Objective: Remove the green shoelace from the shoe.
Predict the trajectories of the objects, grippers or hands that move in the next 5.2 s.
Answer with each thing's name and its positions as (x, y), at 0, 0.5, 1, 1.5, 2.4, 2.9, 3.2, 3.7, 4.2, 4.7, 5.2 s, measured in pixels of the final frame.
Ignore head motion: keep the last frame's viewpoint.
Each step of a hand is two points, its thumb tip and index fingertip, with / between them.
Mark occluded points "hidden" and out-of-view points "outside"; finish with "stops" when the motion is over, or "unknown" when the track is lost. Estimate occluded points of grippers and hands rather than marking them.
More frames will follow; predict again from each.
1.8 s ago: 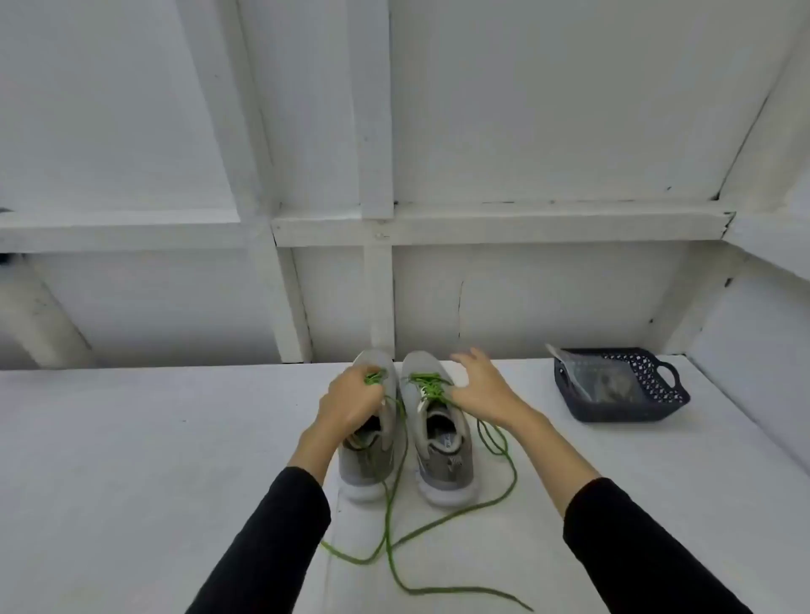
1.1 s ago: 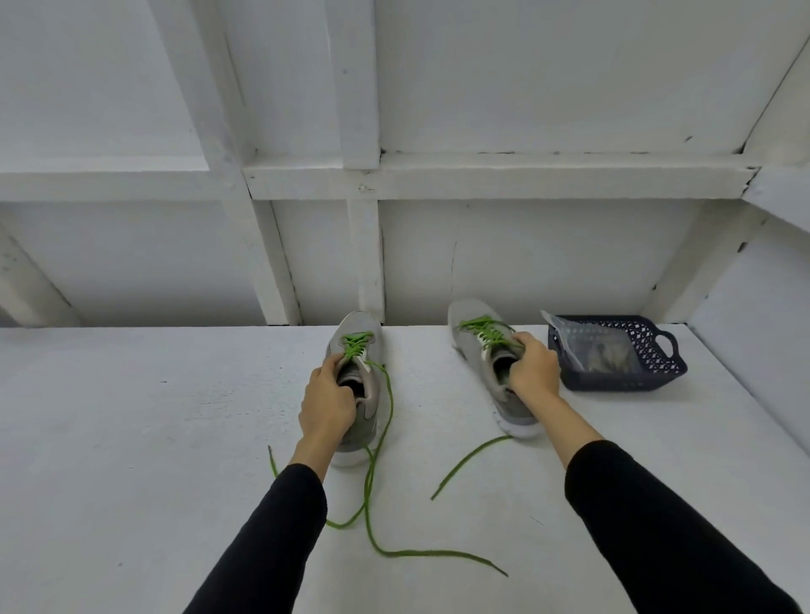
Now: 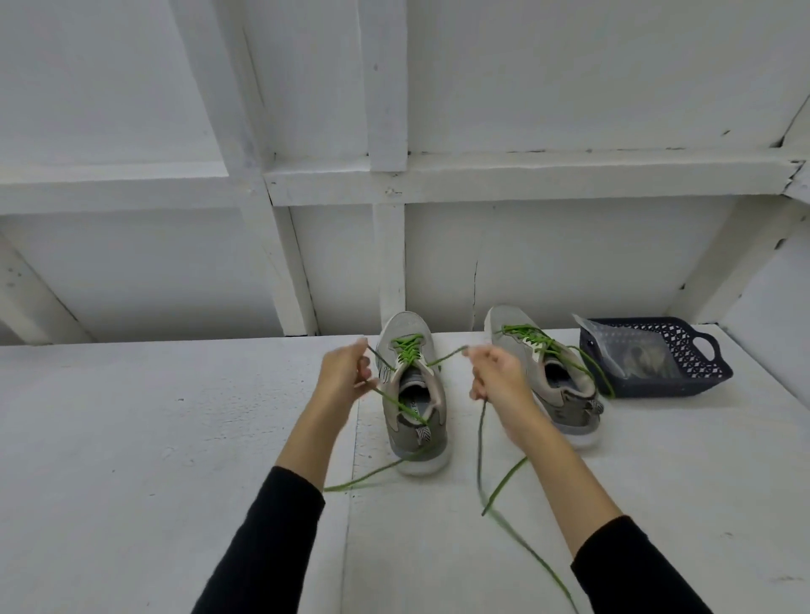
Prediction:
left hand: (364, 341)/(370, 352) (348, 347)/(342, 361) (407, 371)/(401, 370) (387, 374)/(389, 378) (392, 375)/(389, 377) (391, 374)/(390, 373) (390, 375)/(388, 372) (389, 374)/(384, 367) (388, 373)/(381, 363) (387, 374)/(379, 362) (387, 376)/(386, 371)
right hand: (470, 351)/(461, 357) (480, 365)/(487, 370) (424, 369)/(424, 369) (438, 363)/(443, 369) (446, 353)/(445, 356) (406, 362)/(397, 361) (414, 353)/(412, 362) (419, 354)/(415, 362) (404, 373)/(414, 377) (476, 312)/(465, 323) (421, 357)/(416, 370)

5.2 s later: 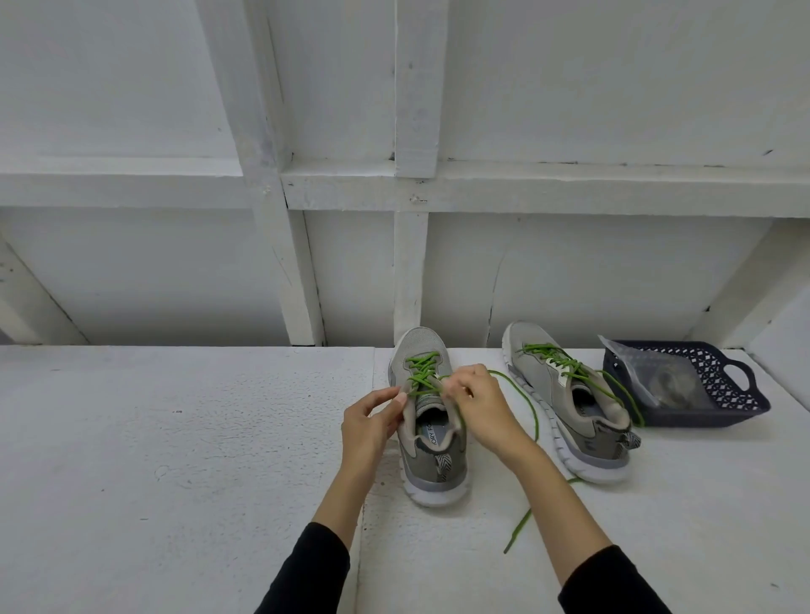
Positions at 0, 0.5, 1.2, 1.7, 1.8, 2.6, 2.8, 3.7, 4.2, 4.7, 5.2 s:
left hand: (403, 396)/(402, 390) (402, 395)/(402, 389) (415, 381)/(411, 393) (423, 384)/(424, 370) (425, 385)/(434, 370) (388, 386)/(398, 386) (408, 367)/(418, 357) (419, 367)/(428, 373) (410, 369)/(414, 370) (412, 379)/(421, 392) (336, 373)/(349, 387)
right hand: (443, 377)/(438, 392) (495, 408)/(497, 400) (462, 383)/(467, 397) (460, 389)/(461, 402) (456, 395)/(458, 402) (461, 403)/(463, 410) stops

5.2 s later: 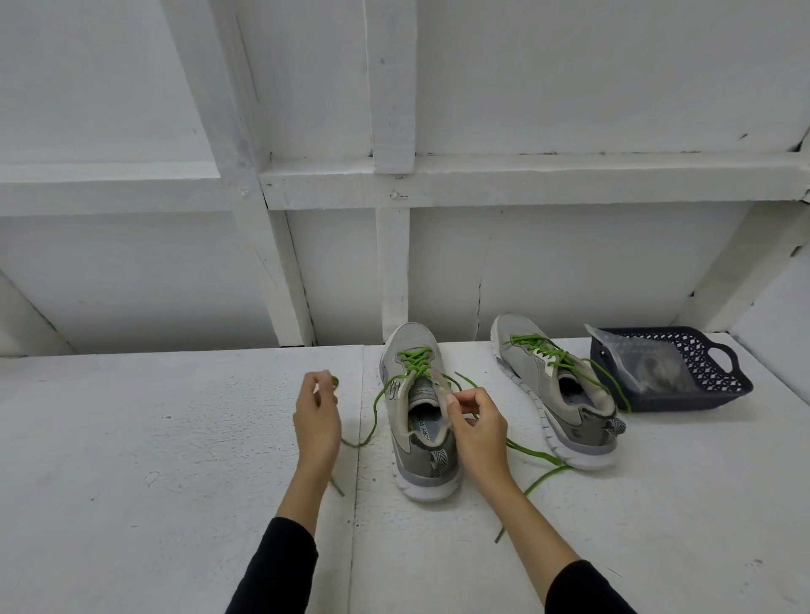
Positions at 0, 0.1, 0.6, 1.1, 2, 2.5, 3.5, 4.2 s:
left hand: (322, 372)/(336, 386) (349, 394)/(355, 407) (409, 369)/(402, 376) (389, 372)/(392, 384) (387, 380)/(392, 387) stops
right hand: (449, 396)/(451, 402) (448, 397)/(451, 403) (428, 369)/(435, 375) (441, 369)/(443, 379) (433, 352)/(424, 362) (412, 357)/(402, 354) (426, 360)/(420, 366) (405, 376)/(405, 377)

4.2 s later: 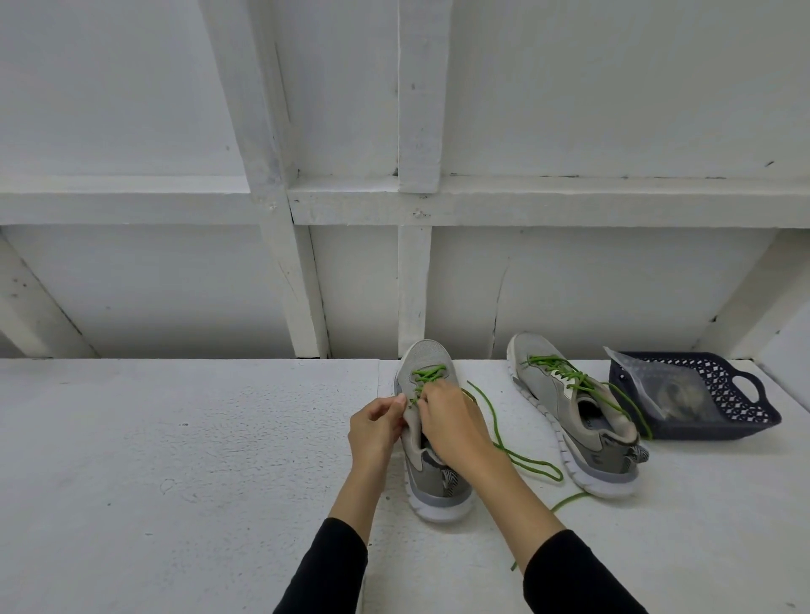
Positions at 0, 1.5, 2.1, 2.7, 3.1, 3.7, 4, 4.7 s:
left hand: (403, 398)/(408, 405) (403, 397)/(408, 405) (428, 382)/(430, 371) (396, 386)/(403, 392) (417, 367)/(420, 361) (434, 383)/(435, 387) (372, 360)/(383, 366) (428, 379)/(433, 389)
right hand: (422, 393)/(422, 394) (446, 391)/(452, 400) (466, 395)/(462, 402) (460, 400)/(460, 407) (458, 400)/(458, 408) (459, 400)/(460, 413) stops

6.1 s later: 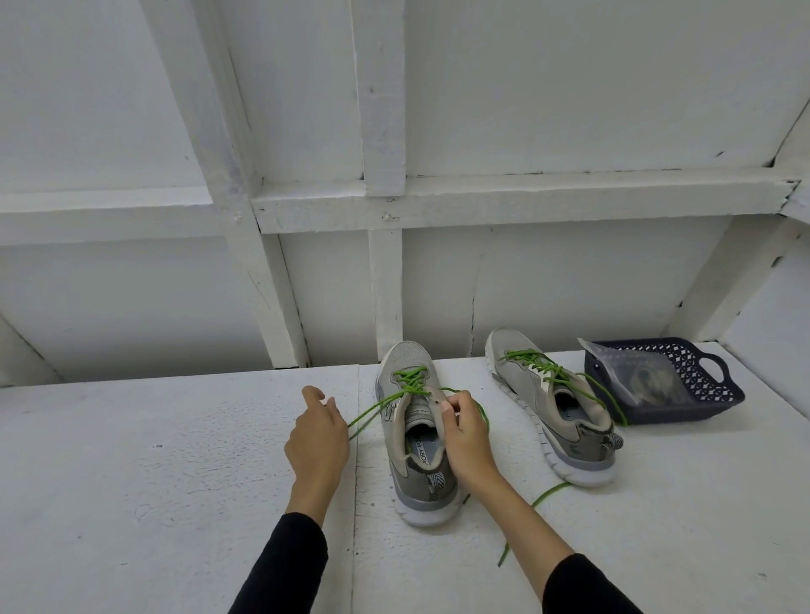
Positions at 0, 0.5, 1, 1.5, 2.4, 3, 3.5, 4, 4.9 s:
green shoelace: (405, 386) (413, 380) (404, 386) (409, 383) (410, 383) (402, 391) (402, 389) (418, 391) (425, 394)
left hand: (325, 400)/(321, 403) (418, 386)/(422, 387) (356, 375)/(362, 376) (389, 397)/(392, 398) (387, 391)/(388, 398) (388, 406)/(391, 407) (387, 412)/(392, 408) stops
right hand: (444, 402)/(444, 413) (443, 403)/(442, 414) (444, 403)/(444, 416) (441, 403)/(440, 412) (441, 386)/(448, 411) (410, 389)/(400, 373) (405, 400)/(399, 396) (472, 373)/(467, 360) (490, 349)/(483, 362)

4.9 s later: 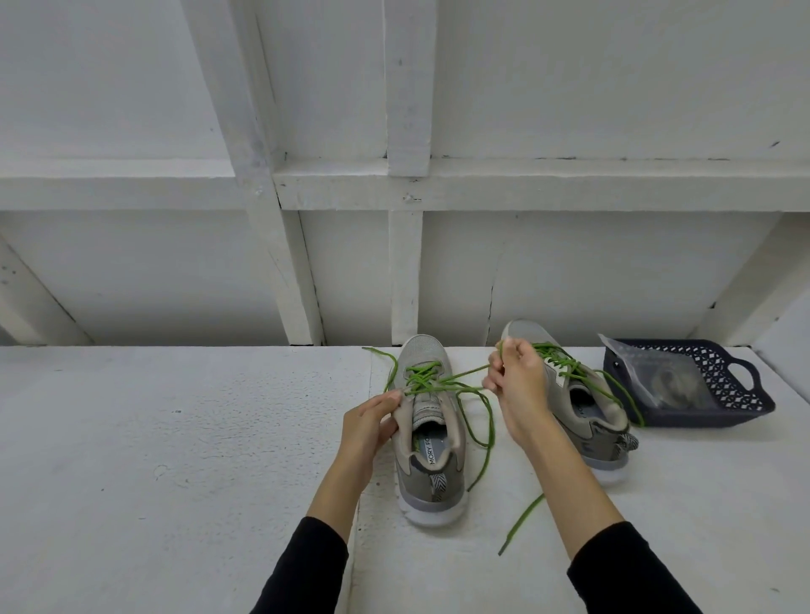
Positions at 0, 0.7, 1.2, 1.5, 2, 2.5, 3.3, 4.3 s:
green shoelace: (437, 380) (424, 379) (422, 379) (420, 376) (431, 380) (423, 377) (433, 374) (434, 375)
left hand: (401, 395)/(406, 394) (400, 396)/(405, 393) (399, 397)/(394, 380) (399, 394)/(380, 378) (398, 397)/(392, 384) (401, 388)/(408, 387) (435, 380)/(435, 384) (421, 368)/(427, 378)
right hand: (506, 339)/(498, 352) (463, 340)/(456, 358) (419, 390)/(423, 386) (438, 370)/(436, 381) (477, 368)/(473, 379) (432, 380)/(448, 391) (461, 380)/(459, 405) (463, 381)/(463, 407)

